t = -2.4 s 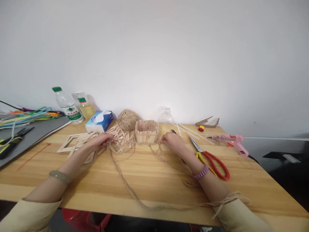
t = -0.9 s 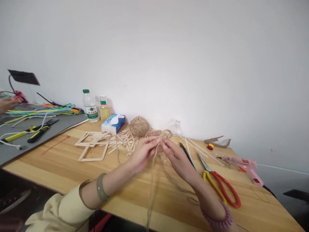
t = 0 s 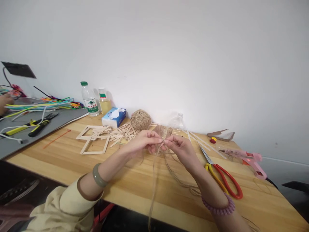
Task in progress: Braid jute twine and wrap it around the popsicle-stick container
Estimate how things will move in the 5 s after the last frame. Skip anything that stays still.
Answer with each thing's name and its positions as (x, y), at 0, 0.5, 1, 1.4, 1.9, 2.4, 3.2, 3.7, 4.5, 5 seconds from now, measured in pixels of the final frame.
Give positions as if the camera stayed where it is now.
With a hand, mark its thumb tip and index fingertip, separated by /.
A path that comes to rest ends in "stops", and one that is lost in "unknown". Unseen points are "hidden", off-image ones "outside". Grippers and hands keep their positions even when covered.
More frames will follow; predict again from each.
jute twine strands: (162, 143) (162, 143) (162, 143) (161, 146) (162, 142) (153, 137) (125, 84) (148, 116) (163, 107) (131, 124)
left hand: (164, 141)/(161, 144) (163, 141)/(165, 142) (162, 142)/(162, 137) (163, 142)/(158, 149) (162, 139)/(161, 142) (152, 124)/(151, 129) unknown
right hand: (164, 140)/(165, 147) (165, 138)/(163, 141) (164, 140)/(165, 145) (166, 146)/(165, 148) (165, 139)/(165, 141) (155, 151)/(153, 151) (157, 144)/(152, 140) unknown

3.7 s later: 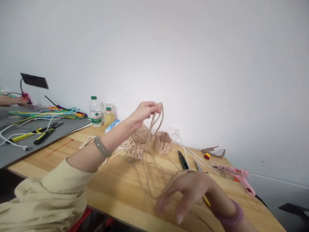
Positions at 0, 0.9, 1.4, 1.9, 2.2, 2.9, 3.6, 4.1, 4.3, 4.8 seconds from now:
jute twine strands: (151, 132) (163, 126) (135, 138) (119, 133) (164, 146) (161, 152) (161, 154) (162, 156) stops
left hand: (162, 109)/(159, 112) (160, 102)/(158, 104) (124, 80)/(122, 81) (139, 98)/(138, 97) (170, 139)/(169, 144) (165, 148)/(163, 151) (164, 154)/(163, 154) (164, 151)/(167, 152) (164, 152)/(168, 154) (165, 150)/(164, 154)

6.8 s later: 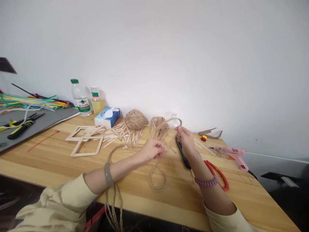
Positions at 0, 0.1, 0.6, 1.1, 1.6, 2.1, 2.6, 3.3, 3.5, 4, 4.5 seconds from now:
jute twine strands: (159, 155) (161, 155) (163, 160) (163, 172) (158, 150) (155, 151) (156, 146) (156, 144) (157, 143) (156, 141) (156, 143)
left hand: (168, 150)/(164, 154) (168, 151)/(164, 156) (169, 159)/(164, 162) (169, 171)/(165, 174) (163, 142)/(162, 148) (158, 145)/(156, 151) (158, 142)/(155, 147) (158, 142)/(158, 142) (158, 142)/(159, 144) (156, 139)/(161, 139) (156, 142)/(159, 141)
right hand: (178, 126)/(176, 130) (182, 125)/(180, 129) (207, 124)/(207, 128) (200, 123)/(198, 126) (170, 136)/(168, 140) (159, 149)/(158, 152) (160, 144)/(161, 148) (159, 140)/(159, 145) (160, 139)/(160, 144) (159, 139)/(159, 144) (159, 140)/(163, 148)

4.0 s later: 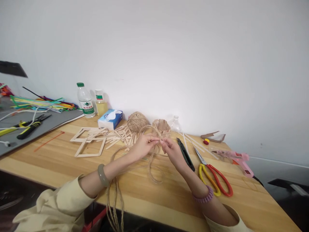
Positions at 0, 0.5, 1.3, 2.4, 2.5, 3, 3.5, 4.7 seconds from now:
jute twine strands: (158, 143) (158, 146) (154, 156) (153, 150) (155, 149) (158, 147) (161, 145) (161, 146)
left hand: (158, 141)/(163, 141) (158, 144)/(161, 144) (155, 154)/(151, 157) (157, 138)/(154, 141) (158, 138)/(155, 141) (161, 145)/(158, 149) (162, 146)/(158, 150) (161, 144)/(161, 148)
right hand: (161, 141)/(161, 147) (160, 143)/(165, 151) (157, 153)/(161, 159) (159, 148)/(158, 153) (162, 145)/(160, 149) (160, 144)/(163, 151) (164, 140)/(163, 146) (162, 141)/(163, 146)

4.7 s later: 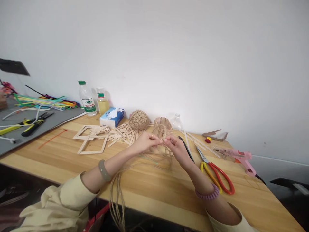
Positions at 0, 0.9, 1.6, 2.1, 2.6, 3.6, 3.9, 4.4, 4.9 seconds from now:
jute twine strands: (162, 144) (162, 144) (161, 147) (159, 147) (153, 147) (158, 128) (156, 152) (161, 128) (160, 156)
left hand: (163, 142)/(162, 145) (159, 141)/(162, 141) (162, 143)/(163, 149) (162, 144)/(157, 150) (154, 127)/(152, 133) (103, 105)/(101, 106) (136, 106)/(135, 106) (134, 104)/(132, 102) (122, 99)/(119, 101)
right hand: (163, 139)/(164, 144) (164, 140)/(166, 148) (163, 145)/(167, 151) (163, 145)/(166, 149) (157, 150)/(157, 150) (294, 135)/(293, 142) (218, 160)/(200, 165) (188, 125)/(194, 137) (271, 138)/(254, 153)

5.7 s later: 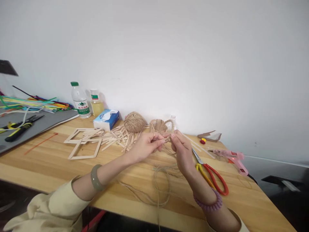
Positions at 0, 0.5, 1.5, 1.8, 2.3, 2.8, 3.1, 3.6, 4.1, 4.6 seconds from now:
jute twine strands: (167, 143) (165, 146) (163, 145) (163, 146) (159, 150) (155, 150) (159, 149) (160, 150) (156, 156) (156, 149)
left hand: (166, 141)/(161, 148) (164, 141)/(162, 145) (160, 142)/(163, 142) (160, 146)/(165, 144) (161, 140)/(162, 146) (161, 139)/(157, 144) (162, 145)/(162, 149) (161, 144)/(163, 149) (160, 151)/(152, 157) (160, 141)/(155, 149)
right hand: (172, 133)/(165, 141) (169, 142)/(165, 140) (165, 137)/(168, 148) (164, 139)/(169, 150) (160, 145)/(161, 154) (155, 151)/(160, 160) (160, 145)/(161, 154) (163, 143)/(163, 151) (158, 151)/(161, 159) (162, 143)/(161, 147)

